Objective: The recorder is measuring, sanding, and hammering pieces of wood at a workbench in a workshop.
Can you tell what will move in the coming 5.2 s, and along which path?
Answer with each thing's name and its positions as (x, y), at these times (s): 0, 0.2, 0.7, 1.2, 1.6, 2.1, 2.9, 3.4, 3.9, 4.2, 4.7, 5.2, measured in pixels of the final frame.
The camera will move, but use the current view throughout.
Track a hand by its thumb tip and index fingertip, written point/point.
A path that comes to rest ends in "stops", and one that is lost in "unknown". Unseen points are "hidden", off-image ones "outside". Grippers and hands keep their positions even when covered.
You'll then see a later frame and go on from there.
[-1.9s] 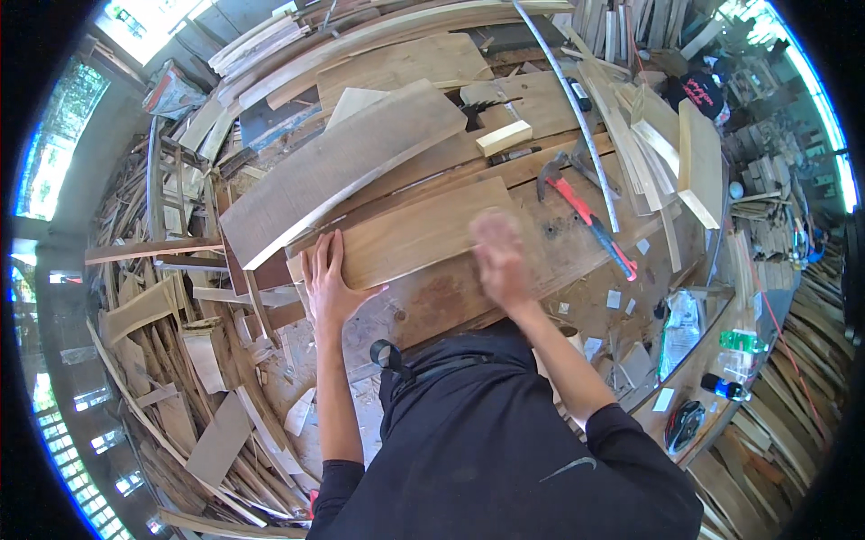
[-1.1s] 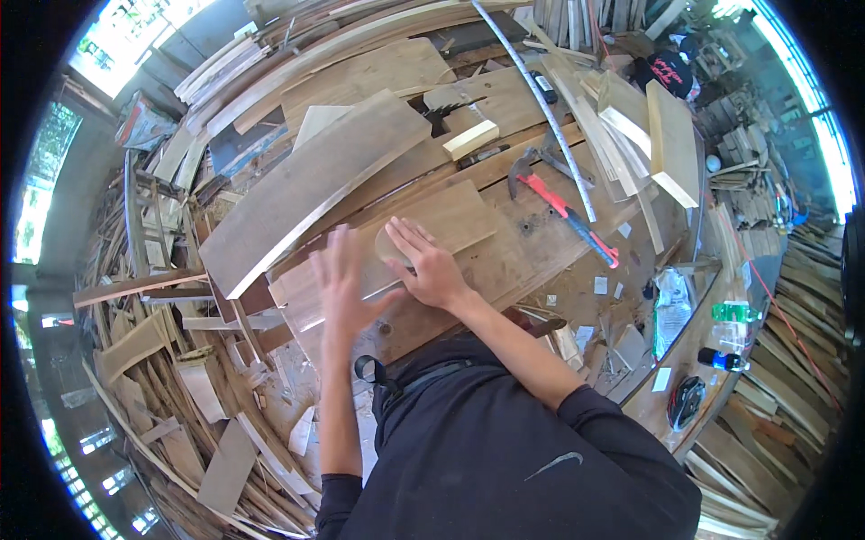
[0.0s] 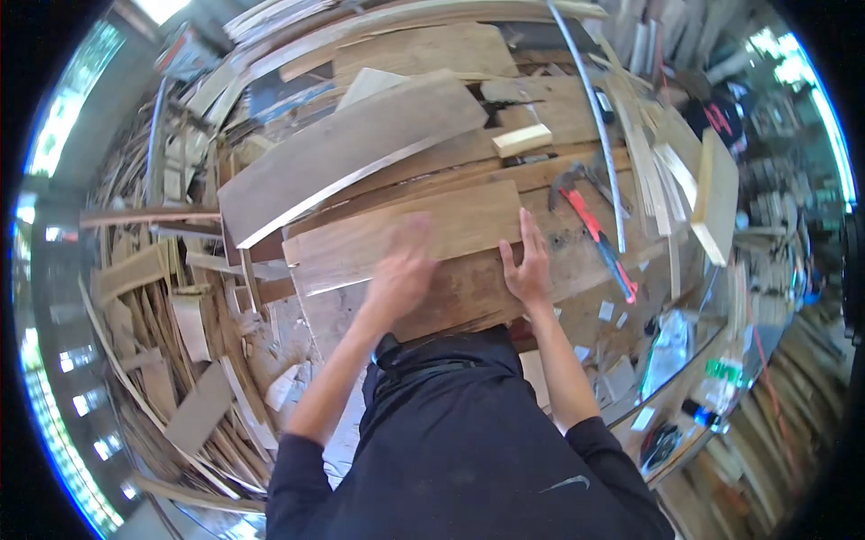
round sanding disc: (412, 231) (467, 228) (415, 240) (333, 246) (481, 209) (398, 241) (437, 221) (335, 246) (492, 224) (342, 259) (474, 217) (379, 234)
left hand: (432, 262)/(425, 223) (480, 258)/(482, 217) (431, 261)/(431, 231) (365, 256)/(360, 230) (492, 231)/(497, 205) (414, 263)/(419, 237) (451, 240)/(455, 214) (365, 262)/(366, 237) (500, 248)/(510, 222) (361, 275)/(365, 250) (484, 243)/(492, 209) (401, 254)/(404, 222)
right hand: (500, 242)/(524, 209) (487, 252)/(524, 209) stops

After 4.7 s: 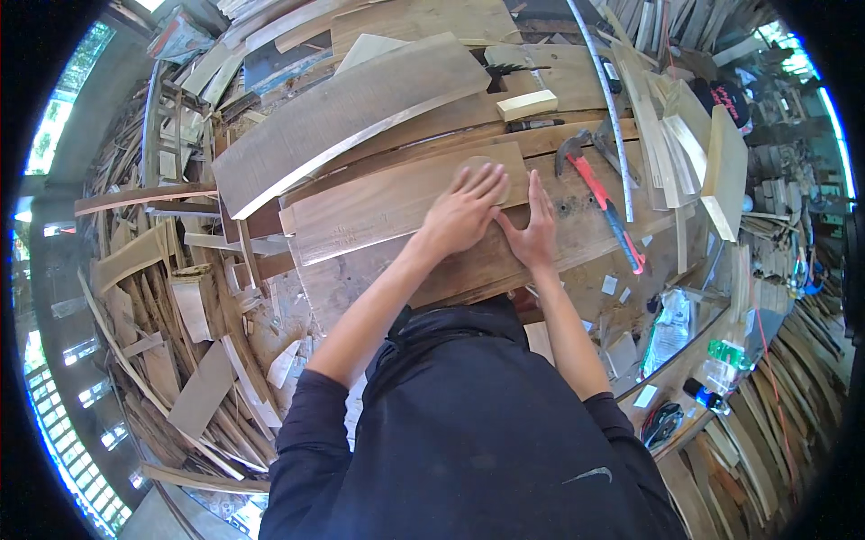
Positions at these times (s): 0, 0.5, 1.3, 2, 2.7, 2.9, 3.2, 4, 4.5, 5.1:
round sanding disc: (481, 181) (381, 197) (349, 208) (314, 234) (386, 197) (320, 220) (510, 172) (499, 186) (284, 247) (298, 215)
left hand: (491, 208)/(500, 173) (404, 218)/(408, 185) (377, 223)/(376, 194) (337, 249)/(334, 219) (403, 218)/(407, 190) (340, 236)/(338, 205) (515, 201)/(530, 173) (501, 217)/(520, 187) (278, 253)/(275, 228) (270, 223)/(286, 218)
right hand: (492, 213)/(536, 171) (494, 216)/(535, 174) (496, 216)/(537, 176) (492, 214)/(534, 174) (497, 215)/(538, 178) (495, 213)/(537, 177) (503, 213)/(534, 177) (497, 213)/(543, 171) (503, 208)/(539, 173) (503, 157)/(527, 151)

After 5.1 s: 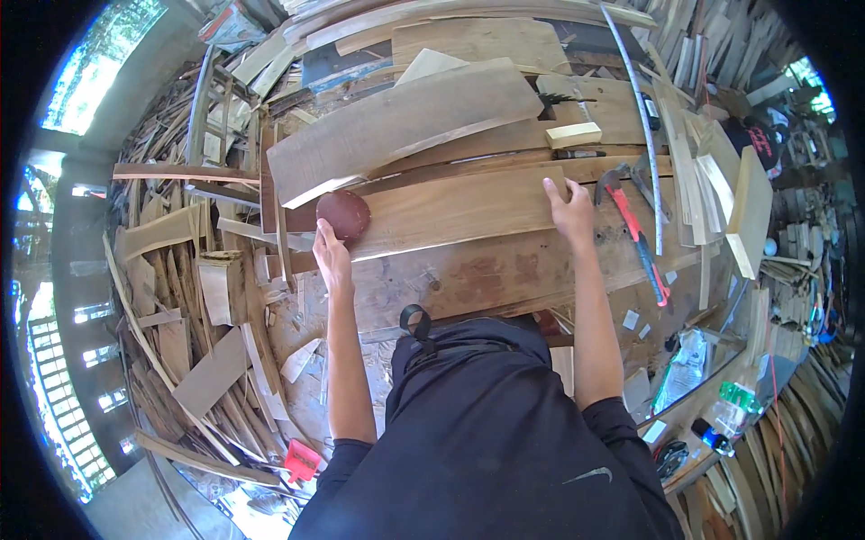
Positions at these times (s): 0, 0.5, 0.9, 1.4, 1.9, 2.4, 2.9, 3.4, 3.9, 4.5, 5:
light brown rectangular wooden board: (453, 208) (464, 199) (462, 196) (454, 201) (456, 197) (456, 198) (487, 197) stops
round sanding disc: (343, 215) (328, 224) (343, 212) (534, 194) (435, 196) (511, 200) (412, 212) (563, 189) (563, 186) (485, 194) (403, 222)
left hand: (316, 218)/(330, 217) (299, 242)/(316, 228) (358, 220)/(356, 192) (540, 226)/(557, 197) (452, 228)/(462, 198) (375, 226)/(339, 190) (403, 228)/(378, 207) (425, 229)/(393, 208) (419, 229)/(388, 209) (418, 231)/(390, 211) (396, 225)/(381, 210)
right hand: (543, 182)/(565, 178) (549, 207)/(577, 193) (544, 215)/(585, 192) (534, 222)/(584, 193) (513, 236)/(561, 201) (485, 226)/(484, 196) (401, 238)/(392, 209) (537, 197)/(536, 176) (550, 193)/(545, 173) (475, 213)/(467, 189) (388, 254)/(381, 225)

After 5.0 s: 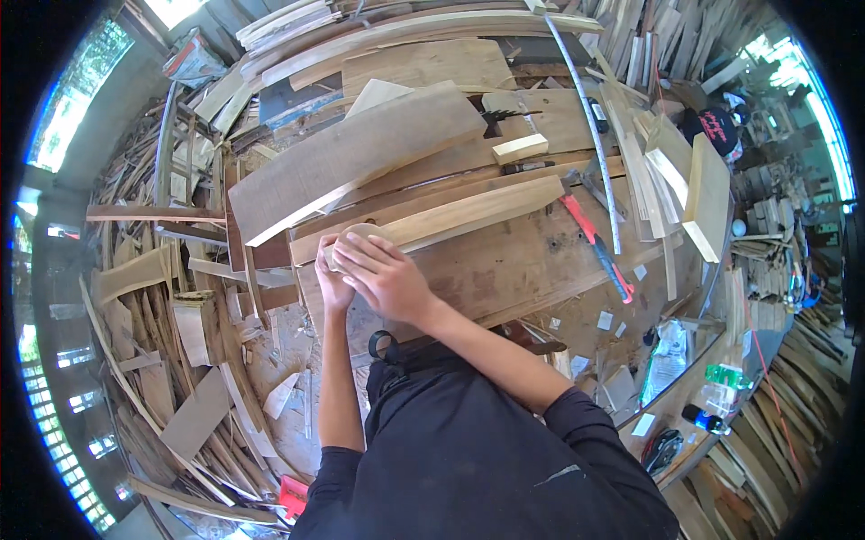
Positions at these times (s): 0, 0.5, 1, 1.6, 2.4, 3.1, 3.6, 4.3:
round sanding disc: (362, 250) (493, 197) (527, 195) (467, 212) (512, 198) (528, 193) (387, 240) (381, 242)
left hand: (358, 253)/(342, 240) (379, 257)/(348, 237) (375, 259)/(347, 241) (378, 259)/(348, 240) (378, 257)/(350, 239) (380, 258)/(349, 240) (377, 256)/(347, 238) (367, 255)/(346, 240)
right hand: (350, 282)/(341, 254) (479, 206)/(475, 187) (520, 202)/(513, 185) (453, 231)/(446, 208) (496, 215)/(490, 197) (515, 204)/(510, 185) (384, 263)/(374, 235) (375, 266)/(366, 241)

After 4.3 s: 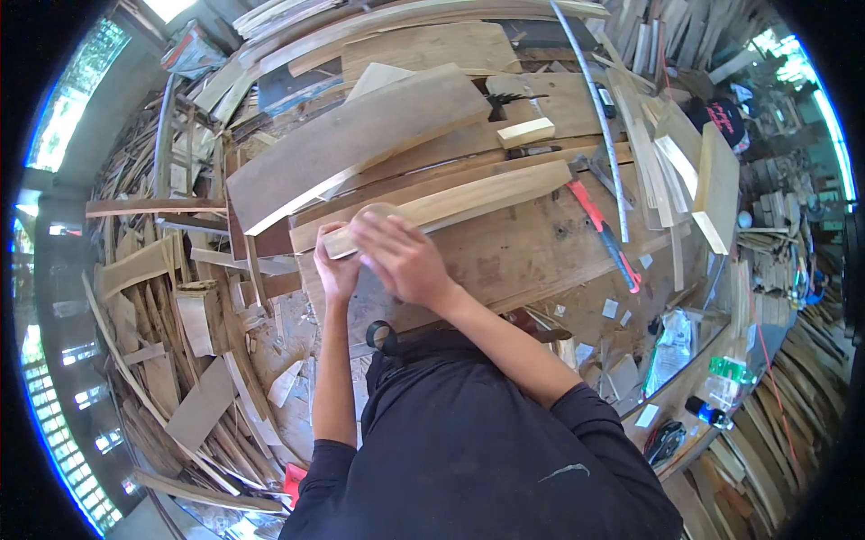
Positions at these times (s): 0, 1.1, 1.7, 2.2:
light brown rectangular wooden board: (447, 205) (446, 206) (433, 205) (426, 202)
round sanding disc: (378, 229) (572, 174) (563, 182) (471, 187)
left hand: (366, 243)/(343, 228) (334, 249)/(325, 232) (316, 248)/(312, 230) (425, 217)/(424, 169)
right hand: (373, 254)/(363, 229) (573, 178)/(567, 169) (555, 188)/(558, 170) (512, 182)/(519, 155)

